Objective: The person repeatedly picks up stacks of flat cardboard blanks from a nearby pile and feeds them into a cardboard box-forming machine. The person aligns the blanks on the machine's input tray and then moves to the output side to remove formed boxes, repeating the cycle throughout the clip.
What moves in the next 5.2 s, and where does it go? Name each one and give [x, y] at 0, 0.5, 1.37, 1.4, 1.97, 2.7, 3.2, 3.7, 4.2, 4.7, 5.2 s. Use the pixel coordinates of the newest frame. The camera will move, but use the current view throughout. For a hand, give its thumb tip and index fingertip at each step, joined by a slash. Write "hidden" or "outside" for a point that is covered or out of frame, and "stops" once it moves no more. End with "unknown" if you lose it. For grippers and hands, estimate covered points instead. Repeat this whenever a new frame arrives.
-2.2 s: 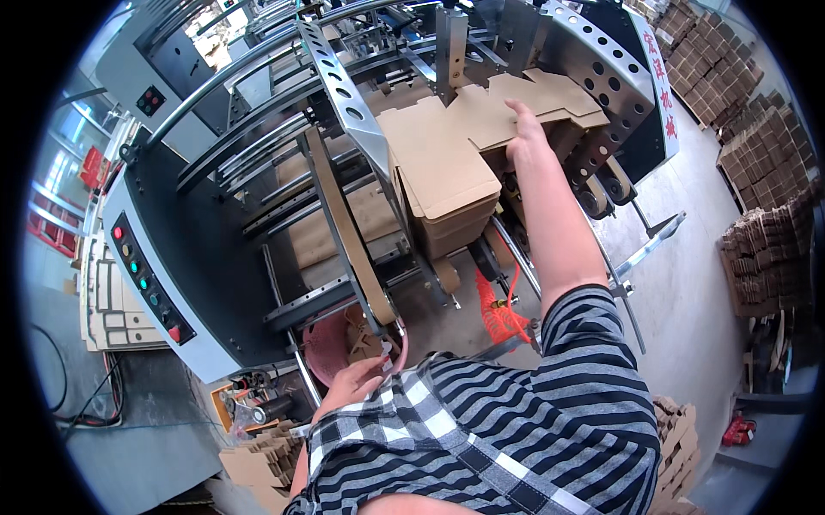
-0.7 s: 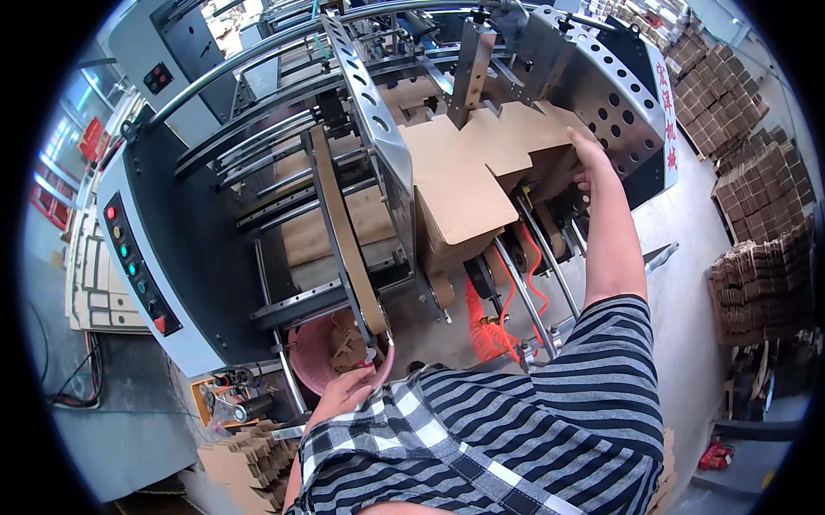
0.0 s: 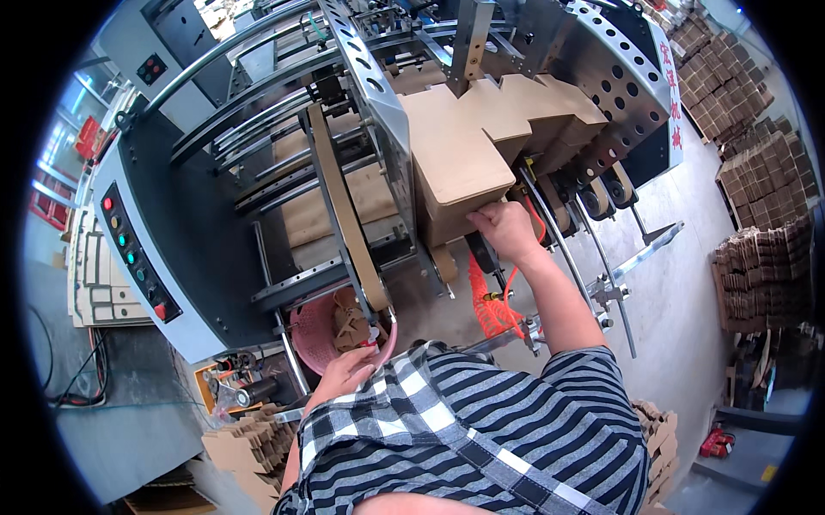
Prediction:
left hand: [370, 369]/[371, 349] [368, 371]/[371, 353] [371, 363]/[375, 346] [371, 362]/[374, 346] [374, 359]/[376, 343] [382, 352]/[383, 337] [388, 351]/[389, 339] [381, 354]/[379, 338] stops
right hand: [469, 217]/[477, 218] [462, 214]/[477, 219] [498, 163]/[498, 163] [505, 160]/[505, 160] [531, 153]/[534, 153] [537, 147]/[536, 146] [537, 142]/[538, 142] [522, 187]/[520, 187] [510, 168]/[508, 167] [504, 154]/[506, 156] [510, 148]/[511, 150]

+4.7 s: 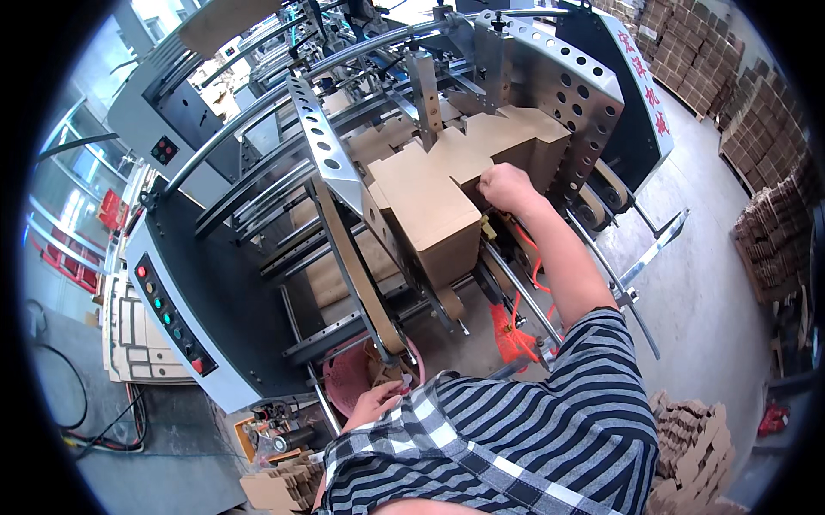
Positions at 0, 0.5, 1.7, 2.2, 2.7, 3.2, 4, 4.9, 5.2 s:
stack of flat brown cardboard blanks: [452, 178] [452, 177] [451, 182] [452, 183] [450, 183] [456, 181] [466, 192] stops
right hand: [483, 190]/[487, 191] [487, 183]/[489, 185] [514, 177]/[514, 179] [512, 179]/[515, 180] [510, 177]/[516, 177] [516, 174]/[517, 171] [513, 224]/[516, 223] [435, 376]/[436, 374] [440, 395]/[439, 390]

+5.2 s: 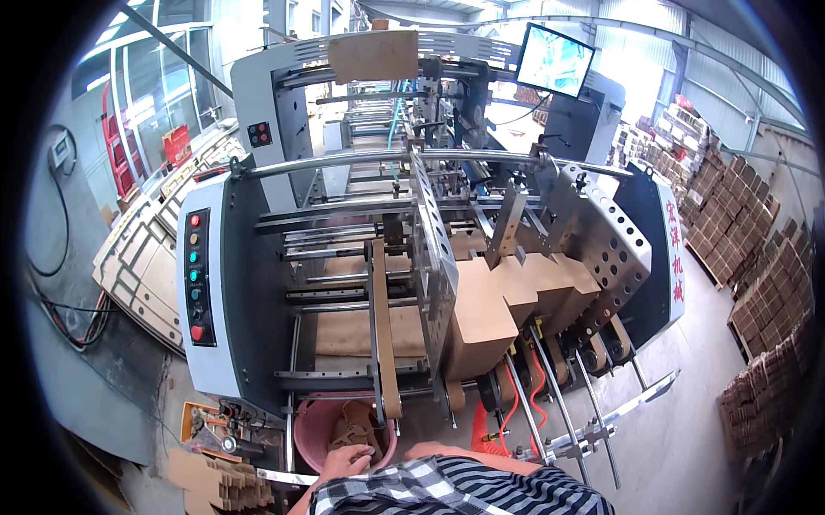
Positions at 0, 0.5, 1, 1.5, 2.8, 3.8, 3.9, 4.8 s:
left hand: [368, 458]/[367, 448] [311, 473]/[309, 463] outside outside outside stops
right hand: [411, 469]/[410, 465] [381, 476]/[379, 473] [301, 490]/[294, 481] [246, 499]/[222, 485] [213, 480]/[203, 461] stops

